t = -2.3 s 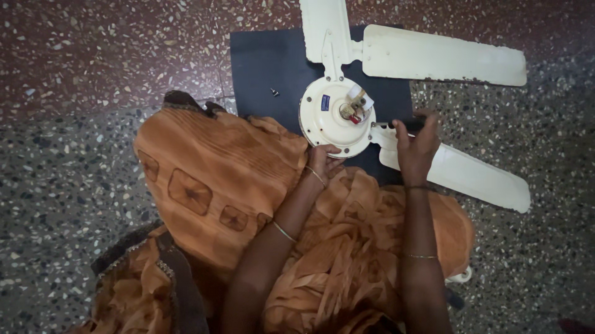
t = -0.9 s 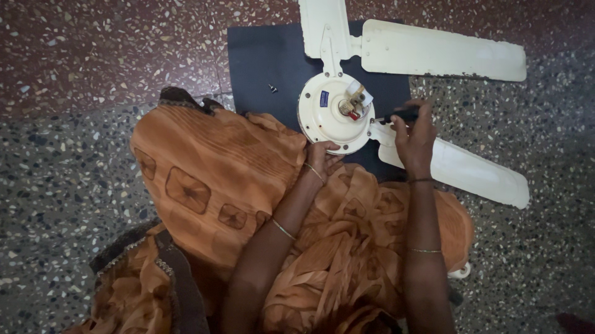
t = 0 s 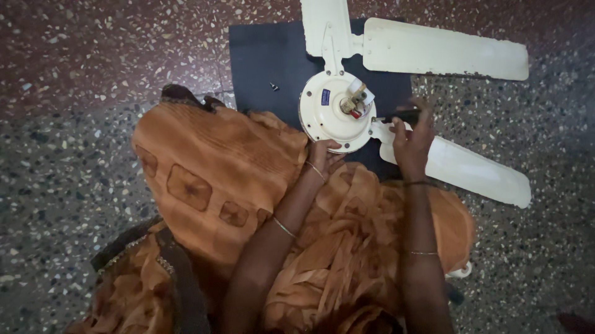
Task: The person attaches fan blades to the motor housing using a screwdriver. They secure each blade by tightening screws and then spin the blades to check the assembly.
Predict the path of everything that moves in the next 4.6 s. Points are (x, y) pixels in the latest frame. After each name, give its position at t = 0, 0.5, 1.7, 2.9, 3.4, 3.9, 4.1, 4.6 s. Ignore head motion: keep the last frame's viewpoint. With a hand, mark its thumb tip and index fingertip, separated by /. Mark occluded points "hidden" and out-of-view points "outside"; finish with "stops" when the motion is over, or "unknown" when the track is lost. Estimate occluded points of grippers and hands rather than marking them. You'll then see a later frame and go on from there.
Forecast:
black-handled screwdriver: (401, 117) (405, 122) (401, 136) (394, 136) stops
left hand: (337, 144)/(339, 142) (334, 145)/(336, 140) (366, 139)/(366, 136) (363, 139)/(362, 134) (362, 139)/(361, 134) (359, 142)/(360, 137) (359, 142)/(358, 139) (355, 141)/(353, 138)
right hand: (395, 118)/(410, 99) (402, 118)/(429, 105) (391, 136)/(416, 123) (385, 136)/(408, 124) stops

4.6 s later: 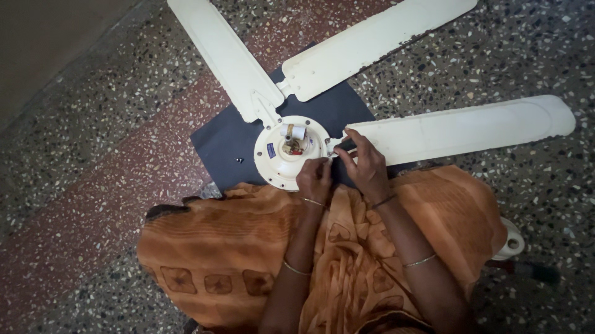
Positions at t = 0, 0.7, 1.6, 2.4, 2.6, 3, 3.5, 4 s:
black-handled screwdriver: (345, 147) (340, 146) (338, 145) (333, 146) (332, 145) (340, 140) (348, 137) (348, 135)
left hand: (328, 161)/(326, 159) (334, 156)/(332, 154) (334, 156)/(331, 154) (335, 155)/(333, 147) (334, 155)/(332, 146) (333, 154)/(333, 149) (336, 154)/(330, 141) (337, 153)/(330, 140)
right hand: (338, 149)/(351, 129) (342, 152)/(341, 129) (333, 153)/(341, 125) (332, 154)/(329, 135) (333, 152)/(330, 133) (334, 146)/(344, 126) (343, 140)/(354, 124) (343, 138)/(353, 122)

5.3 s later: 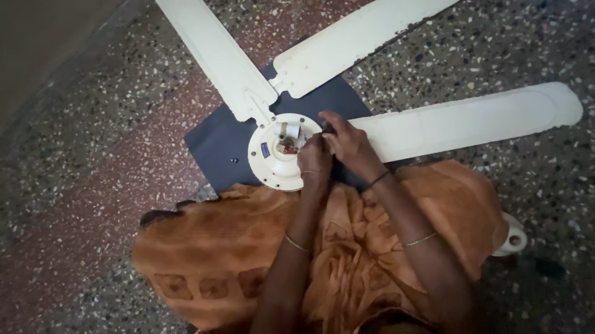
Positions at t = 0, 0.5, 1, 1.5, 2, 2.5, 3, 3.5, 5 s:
black-handled screwdriver: (328, 129) (327, 131) (322, 129) (326, 127) (330, 121) (350, 126) (343, 135) stops
left hand: (324, 140)/(323, 140) (324, 141)/(322, 144) (323, 139)/(322, 135) (323, 137)/(323, 132) (323, 137)/(324, 132) (323, 153)/(318, 145) (319, 156)/(318, 149) stops
right hand: (326, 136)/(326, 112) (319, 135)/(330, 117) (325, 136)/(320, 118) (321, 135)/(328, 112) (325, 128)/(332, 108) (347, 129)/(357, 109) (341, 138)/(350, 118) (339, 138)/(346, 120) (331, 138)/(342, 122)

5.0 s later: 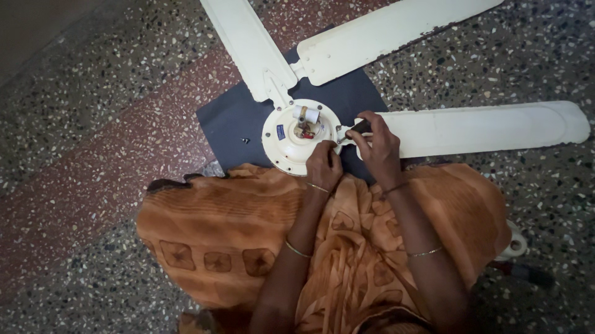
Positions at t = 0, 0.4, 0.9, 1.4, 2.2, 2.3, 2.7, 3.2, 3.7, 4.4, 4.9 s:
black-handled screwdriver: (358, 130) (352, 130) (356, 132) (367, 122) (364, 119) (363, 120) (364, 119) (367, 112) (359, 111) stops
left hand: (332, 150)/(333, 142) (334, 151)/(334, 143) (334, 150)/(335, 142) (336, 151)/(338, 145) (338, 151)/(340, 144) (338, 152)/(340, 144) (338, 151)/(340, 144) (339, 152)/(341, 144) (340, 152)/(341, 145) stops
right hand: (349, 131)/(362, 115) (350, 137)/(356, 114) (351, 136)/(362, 116) (360, 128)/(375, 106) (357, 125)/(369, 104) (357, 125)/(369, 105) (358, 124)/(370, 102) (356, 115)/(377, 92) (356, 116)/(363, 91) (345, 119)/(363, 98) (358, 119)/(367, 97)

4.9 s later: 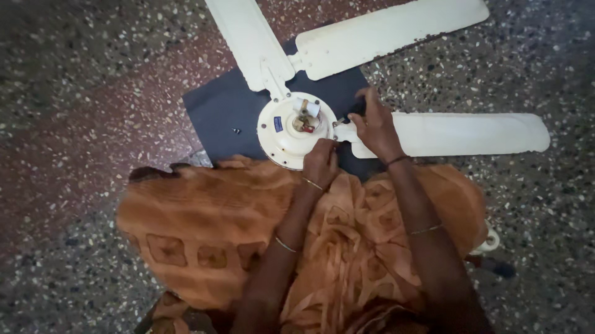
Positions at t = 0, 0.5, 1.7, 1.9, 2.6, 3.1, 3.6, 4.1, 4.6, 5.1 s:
black-handled screwdriver: (355, 109) (351, 110) (379, 176) (380, 175) (376, 172) (382, 156) (418, 167) (449, 181) (409, 174) (363, 146)
left hand: (332, 151)/(335, 145) (334, 152)/(338, 144) (369, 180)/(373, 167) (369, 182)/(372, 169) (369, 181)/(367, 166) (388, 166)/(383, 150) (416, 183)/(407, 162) (437, 201)/(437, 185) (412, 188)/(409, 167) (372, 161)/(371, 155)
right hand: (351, 116)/(361, 95) (349, 116)/(356, 96) outside outside outside (462, 208)/(463, 203) (276, 191)/(279, 186) (274, 196)/(277, 190) (285, 205)/(285, 199) (323, 187)/(318, 184)

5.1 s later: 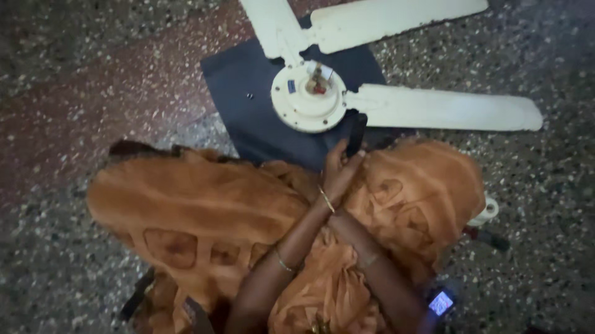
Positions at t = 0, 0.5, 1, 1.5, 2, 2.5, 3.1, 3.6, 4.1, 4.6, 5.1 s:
black-handled screwdriver: (355, 137) (275, 80) (260, 67) (265, 71) (262, 74) (262, 70) (262, 69) (275, 64) (277, 70) stops
white fan blade with chipped edge: (396, 18) (396, 18) (396, 18) (396, 18) (396, 18) (396, 18) outside (504, 82) (398, 206) (365, 223) (365, 223)
left hand: (363, 153)/(362, 147) (291, 78)/(292, 93) (265, 69)/(259, 66) (268, 77)/(258, 66) (271, 73)/(263, 74) (271, 68)/(263, 66) (270, 63)/(266, 64) (282, 63)/(276, 66) (289, 71)/(280, 78) (289, 75)/(285, 81) (285, 75)/(280, 83)
right hand: (311, 175)/(305, 172) (368, 140)/(358, 144) (367, 64)/(360, 68) (381, 111)/(375, 120) (366, 120)/(360, 133) (361, 36)/(352, 44) (373, 23)/(374, 24) (496, 148)/(493, 140) (473, 260)/(469, 251) (485, 165)/(468, 162) (394, 123)/(392, 118)

